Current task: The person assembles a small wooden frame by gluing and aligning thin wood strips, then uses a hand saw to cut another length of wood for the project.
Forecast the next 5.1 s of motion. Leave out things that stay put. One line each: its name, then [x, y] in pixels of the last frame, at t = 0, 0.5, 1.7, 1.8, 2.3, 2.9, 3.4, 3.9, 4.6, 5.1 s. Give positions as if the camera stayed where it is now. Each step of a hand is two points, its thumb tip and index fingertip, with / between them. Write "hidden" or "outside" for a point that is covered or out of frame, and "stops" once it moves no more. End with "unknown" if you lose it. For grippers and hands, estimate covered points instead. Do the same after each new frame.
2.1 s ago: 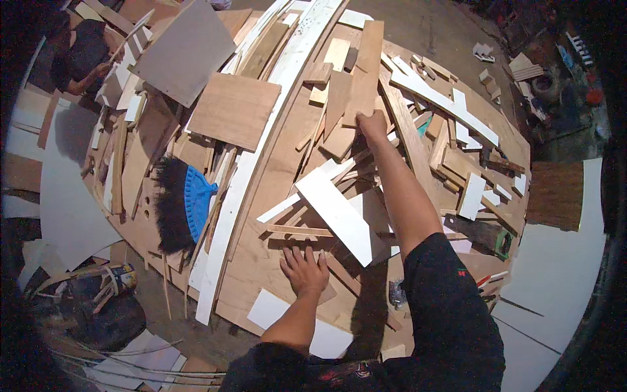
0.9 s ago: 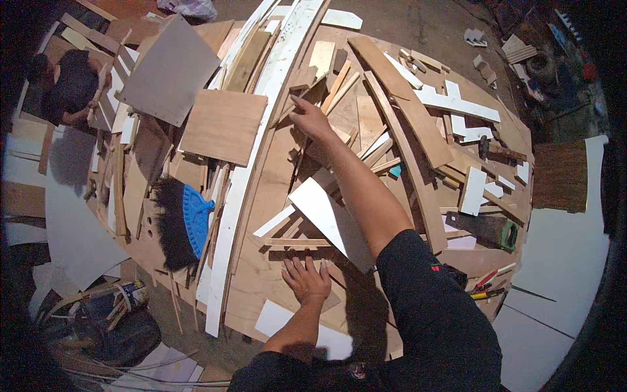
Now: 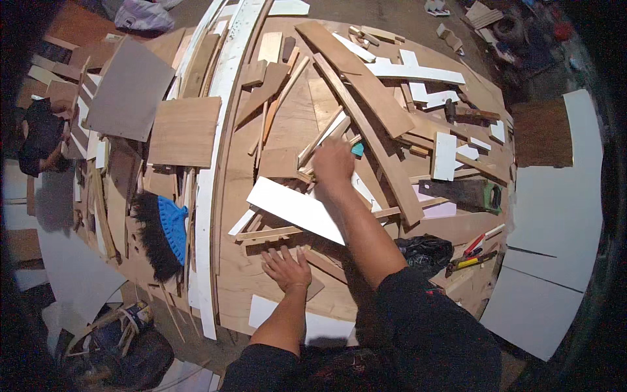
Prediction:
wide plywood plank: [359, 76] [359, 76] [338, 79] [302, 89] [291, 98] stops
long narrow wooden plank: [372, 137] [372, 137] [372, 137] [372, 137] [324, 137] [323, 142] stops
long white slat: [411, 72] [411, 72] [411, 72] [411, 72] [411, 72] [407, 78] [419, 95] stops
short white-edged wood stick: hidden hidden [353, 47] [353, 47] [353, 47] [353, 47] [353, 47] [353, 47] [350, 45] [337, 48]
teal strip: [358, 149] [350, 140] [384, 160] stops
right hand: [319, 146]/[330, 146] [311, 149]/[321, 149] [350, 129]/[355, 126] [318, 156]/[320, 142] [320, 157]/[334, 146] [372, 87]/[368, 81] [367, 114]/[352, 101] [352, 104]/[353, 96] [346, 64]/[362, 55] [337, 70]/[350, 59]

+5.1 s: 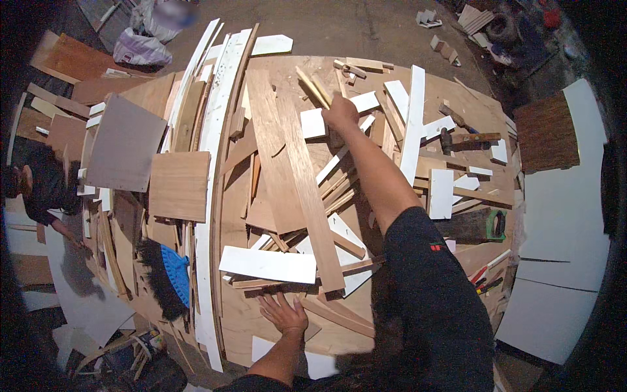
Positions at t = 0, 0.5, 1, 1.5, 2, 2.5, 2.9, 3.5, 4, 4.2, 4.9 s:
long thin white-faced wood strip: [355, 267] [355, 267] [355, 267] [368, 265] [365, 269] [355, 285] [357, 316] outside outside outside outside
short flat wooden batten: [313, 92] [325, 131] [365, 165] [365, 165] [365, 165] [365, 165] [365, 165] [365, 165] hidden hidden hidden
short white-edged wood stick: [319, 88] [308, 145] [307, 141] [285, 207] [285, 207] [285, 207] [285, 207] [285, 207] hidden hidden hidden
left hand: [295, 300]/[278, 294] [297, 297]/[278, 291] [293, 296]/[275, 289] [290, 293]/[272, 285] [290, 290]/[271, 282] [293, 290]/[275, 287] [292, 285]/[274, 279] [266, 342]/[287, 324] [330, 379]/[346, 363] [361, 382]/[373, 363] [430, 371]/[439, 360]
right hand: [322, 111]/[336, 96] [342, 134]/[336, 145] [308, 161]/[327, 147] [372, 241]/[373, 229] [367, 269]/[363, 259] [366, 278]/[372, 266] [386, 302]/[390, 292] [429, 381]/[436, 375] outside outside outside

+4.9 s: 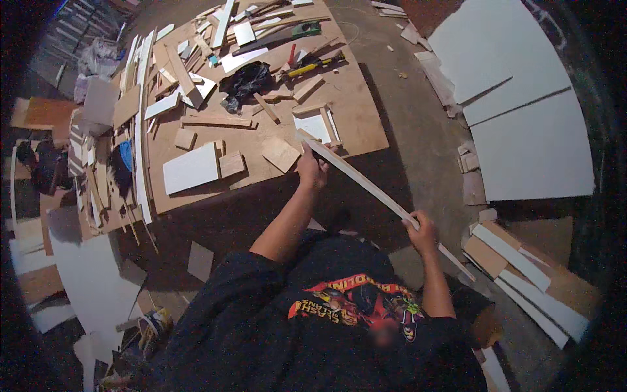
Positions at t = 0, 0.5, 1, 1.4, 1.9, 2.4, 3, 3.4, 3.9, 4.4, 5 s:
long thin white-faced wood strip: [388, 202] [389, 189] [381, 143] [385, 150] [394, 129] [389, 133] [366, 156] [345, 162] [328, 187] [331, 197] [326, 190]
left hand: [298, 142]/[317, 140] [293, 133]/[316, 132] [267, 121]/[286, 113] [293, 145]/[304, 140] [319, 138]/[328, 138] [331, 137]/[339, 146] [294, 165]/[299, 165] [263, 147]/[268, 143] [247, 144]/[257, 144] [277, 142]/[283, 142] [303, 128]/[304, 132]
right hand: [402, 220]/[410, 217] [403, 198]/[411, 193] [407, 151]/[411, 146] [405, 151]/[400, 143] [407, 131]/[402, 124] [405, 129]/[401, 128] [397, 151]/[390, 146] [380, 165]/[377, 162] [354, 203]/[350, 197] [349, 223]/[349, 213] [333, 218]/[337, 212]

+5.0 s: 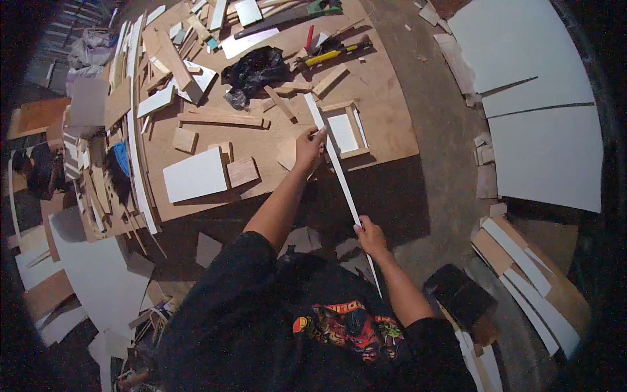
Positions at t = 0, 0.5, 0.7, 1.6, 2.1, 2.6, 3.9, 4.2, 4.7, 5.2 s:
long thin white-faced wood strip: [346, 191] [337, 186] [336, 185] [339, 185] [338, 138] [358, 112] [342, 126] [336, 129] [336, 143] [331, 150]
left hand: [324, 128]/[325, 131] [312, 121]/[316, 127] [315, 121]/[318, 130] [316, 116]/[318, 122] [313, 84]/[321, 89] [367, 89]/[362, 78] [338, 113]/[335, 117] [333, 111]/[334, 117] [334, 124]/[334, 134] [329, 135]/[329, 144]
right hand: [355, 226]/[359, 219] [345, 217]/[349, 209] [343, 217]/[348, 209] [344, 216]/[348, 208] [352, 181]/[357, 169] [386, 161]/[381, 149] [349, 106]/[346, 102] [346, 87]/[337, 76] [340, 107]/[325, 91] [339, 126]/[329, 112]

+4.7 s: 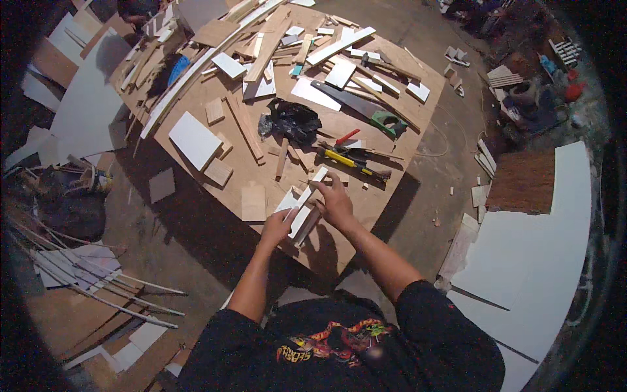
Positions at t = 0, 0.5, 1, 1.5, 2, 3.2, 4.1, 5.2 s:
long thin white-faced wood strip: [284, 220] [280, 220] [266, 216] [267, 219] [270, 219] [274, 216] [267, 220] [269, 220]
left hand: [297, 208]/[295, 213] [288, 211]/[285, 215] [280, 199]/[278, 204] [281, 202]/[279, 204] [284, 204]/[282, 199] [286, 196]/[285, 190] stops
right hand: [312, 202]/[314, 183] [298, 212]/[303, 198] [308, 208]/[315, 198] [313, 201]/[315, 190] [311, 200]/[313, 194] [352, 198]/[356, 197] [348, 215]/[351, 214] [308, 194]/[307, 191]

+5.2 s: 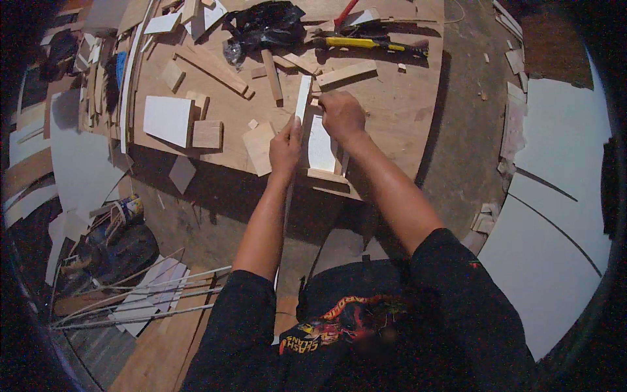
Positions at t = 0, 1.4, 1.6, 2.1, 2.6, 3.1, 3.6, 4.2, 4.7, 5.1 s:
long thin white-faced wood strip: [293, 162] [297, 163] [287, 167] [286, 164] [284, 166] [287, 169] [288, 171] stops
left hand: [298, 121]/[296, 119] [296, 147]/[300, 156] [289, 154]/[295, 160] [280, 149]/[291, 153] [281, 149]/[291, 159] [288, 151]/[290, 160] [287, 157]/[289, 171] stops
right hand: [327, 107]/[324, 104] [310, 79]/[313, 78] [310, 88]/[313, 84] [338, 112]/[338, 105] [341, 121]/[338, 115] [343, 121]/[339, 113] [341, 120]/[337, 115] [343, 117]/[339, 109] [343, 114]/[339, 110] [336, 117]/[332, 109]

